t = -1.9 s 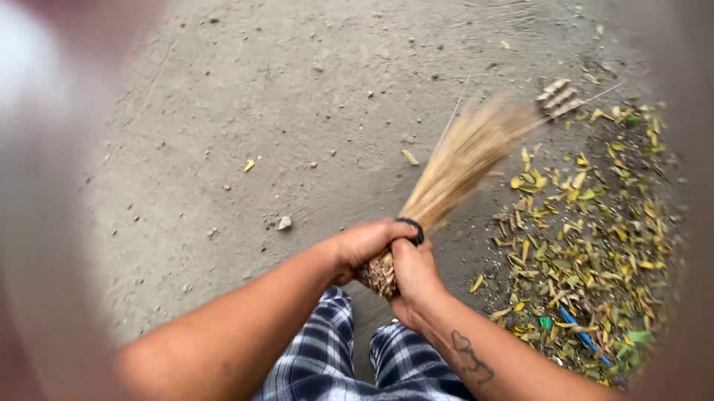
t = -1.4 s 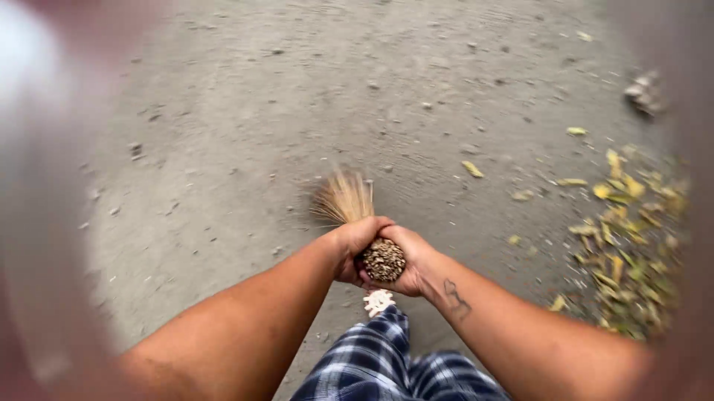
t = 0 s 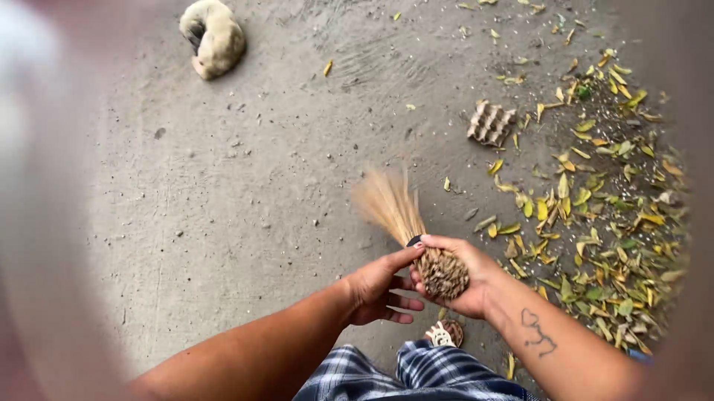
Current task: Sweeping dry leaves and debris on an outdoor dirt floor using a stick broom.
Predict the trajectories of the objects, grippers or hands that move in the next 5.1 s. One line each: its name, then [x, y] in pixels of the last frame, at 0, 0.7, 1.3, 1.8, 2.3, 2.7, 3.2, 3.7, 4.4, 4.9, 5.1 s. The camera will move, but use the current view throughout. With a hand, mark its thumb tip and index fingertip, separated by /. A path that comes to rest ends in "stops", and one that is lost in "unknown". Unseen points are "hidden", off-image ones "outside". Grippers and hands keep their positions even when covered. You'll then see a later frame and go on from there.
stick broom: [406, 225] [648, 235] [492, 113] [603, 239] outside outside outside outside outside outside outside
left hand: [423, 245]/[432, 269] [472, 170]/[470, 186] [434, 109]/[421, 137] [591, 271]/[547, 297] outside outside outside [550, 361]/[505, 351] [688, 288]/[632, 287] outside/[651, 265] outside/[696, 358]
right hand: [428, 238]/[418, 251] [597, 291]/[571, 293] [497, 133]/[472, 137] [446, 352]/[479, 340] outside outside outside outside outside/[672, 360] outside/[679, 367] outside

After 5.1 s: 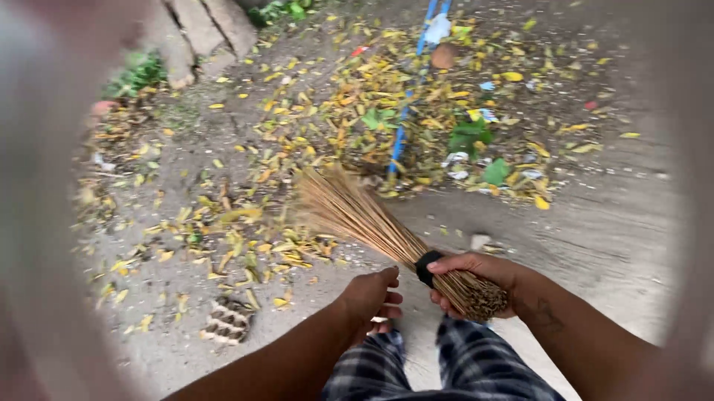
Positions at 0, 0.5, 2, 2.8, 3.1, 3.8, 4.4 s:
stick broom: [393, 243] [663, 217] [509, 236] [614, 303] [458, 252] [473, 217] [488, 204]
left hand: [395, 271]/[401, 289] [498, 257]/[496, 271] [380, 245]/[391, 265] [395, 249]/[401, 270] [381, 251]/[387, 270] [371, 227]/[388, 249] [404, 226]/[408, 246]
right hand: [433, 261]/[430, 269] [639, 207]/[641, 224] [488, 237]/[491, 249] [593, 279]/[594, 295] [449, 265]/[449, 278] [449, 237]/[451, 241] [483, 227]/[476, 240]

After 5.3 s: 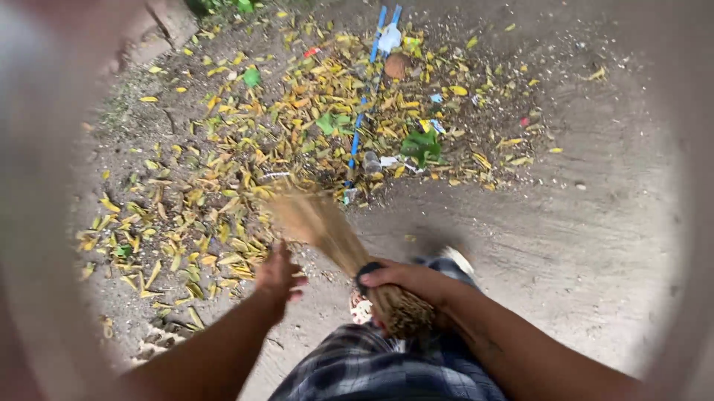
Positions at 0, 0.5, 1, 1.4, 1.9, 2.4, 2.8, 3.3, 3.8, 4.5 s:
stick broom: [348, 256] [390, 253] [536, 158] [549, 131] [579, 43] [497, 82] [651, 57] [604, 55] [693, 71] [694, 18]
pile of dry leaves: [284, 150] [284, 150] [284, 150] [284, 150] [478, 8] [414, 32] outside outside outside outside
large green leaf: [421, 146] [421, 146] [421, 146] [421, 146] [364, 80] [345, 81] stops
left hand: [280, 242]/[293, 253] [314, 254]/[324, 271] [388, 198]/[383, 216] [491, 146]/[491, 172] [591, 49]/[595, 84] [535, 90]/[529, 113] [665, 64]/[663, 84] [643, 62]/[622, 88] [693, 74]/[694, 86] [700, 16]/[700, 37]
right hand: [364, 284]/[358, 276] [379, 252]/[380, 272] [548, 157]/[533, 172] [529, 135]/[529, 149] [609, 60]/[581, 76] [526, 96]/[517, 116] [645, 79]/[630, 81] [639, 66]/[643, 88] [680, 70]/[669, 85] [678, 31]/[654, 45]

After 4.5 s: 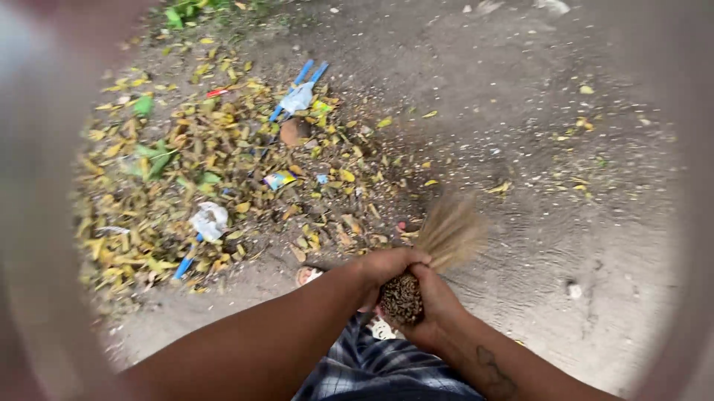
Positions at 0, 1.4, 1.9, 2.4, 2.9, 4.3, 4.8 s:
stick broom: [430, 254] [310, 215] [212, 164] [485, 221] [448, 150] [315, 118] [316, 170]
pile of dry leaves: [201, 173] [109, 180] [97, 172] [243, 145] [210, 141] [102, 155] [131, 157]
left hand: [428, 258]/[431, 278] [294, 212]/[303, 230] [274, 195]/[257, 215] [489, 208]/[491, 224] [474, 168]/[459, 186] [322, 122]/[335, 145] [352, 179]/[340, 196]
right hand: [409, 263]/[384, 269] [287, 227]/[270, 242] [262, 195]/[249, 202] [477, 212]/[450, 228] [468, 178]/[452, 196] [316, 143]/[305, 157] [352, 190]/[344, 213]

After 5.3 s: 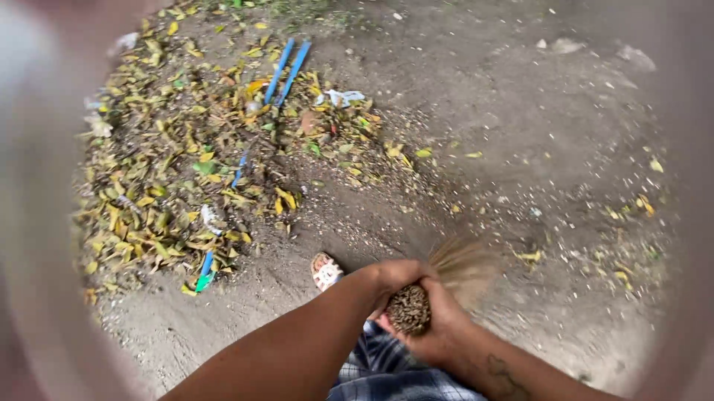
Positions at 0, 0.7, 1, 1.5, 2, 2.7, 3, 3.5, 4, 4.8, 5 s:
stick broom: [437, 284] [391, 183] [339, 174] [508, 167] [430, 111] [437, 113] [479, 88] [346, 77] [437, 116] [380, 56] [343, 71]
pile of dry leaves: [190, 162] [190, 162] [190, 162] [190, 162] [316, 53] [194, 106] stops
left hand: [426, 266]/[430, 287] [388, 193]/[393, 210] [345, 176]/[350, 198] [508, 178]/[511, 198] [479, 130]/[448, 149] [462, 119]/[462, 141] [506, 112]/[505, 133] [357, 76]/[358, 106] [430, 119]/[435, 136] [377, 55]/[383, 79] [349, 66]/[353, 90]
right hand: [418, 274]/[395, 279] [371, 201]/[355, 204] [348, 187]/[333, 208] [491, 182]/[468, 189] [479, 132]/[462, 161] [457, 129]/[453, 152] [491, 119]/[474, 130] [358, 91]/[345, 110] [415, 124]/[394, 131] [365, 74]/[347, 84] [344, 80]/[327, 93]

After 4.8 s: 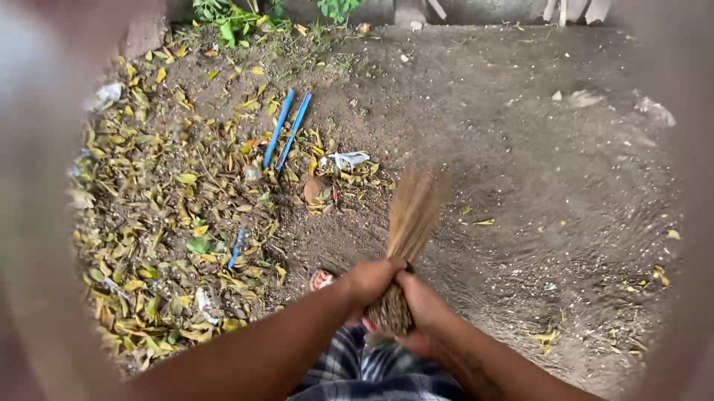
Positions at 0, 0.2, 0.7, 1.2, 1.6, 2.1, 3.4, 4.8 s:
stick broom: [404, 247] [358, 251] [533, 201] [481, 211] [506, 191] [287, 176] [222, 136] [349, 104]
pile of dry leaves: [173, 212] [173, 212] [173, 212] [173, 212] [173, 212] [173, 212] [108, 206] [102, 237]
brown coconut shell: [318, 190] [318, 190] [318, 190] [382, 180] [338, 167] hidden hidden hidden
pale blue-white plastic scrap: [347, 159] [347, 159] [347, 159] [347, 159] [347, 159] [347, 159] [347, 159] [317, 64]
left hand: [403, 260]/[408, 273] [367, 256]/[370, 275] [481, 233]/[431, 242] [456, 249]/[439, 261] [402, 202]/[393, 217] [246, 194]/[264, 209] [252, 205]/[276, 222] [327, 112]/[351, 132]
right hand: [387, 271]/[365, 276] [359, 258]/[340, 278] [540, 241]/[526, 240] [504, 214]/[502, 234] [501, 183]/[501, 194] [278, 159]/[278, 176] [262, 145]/[260, 169] [336, 102]/[337, 116]

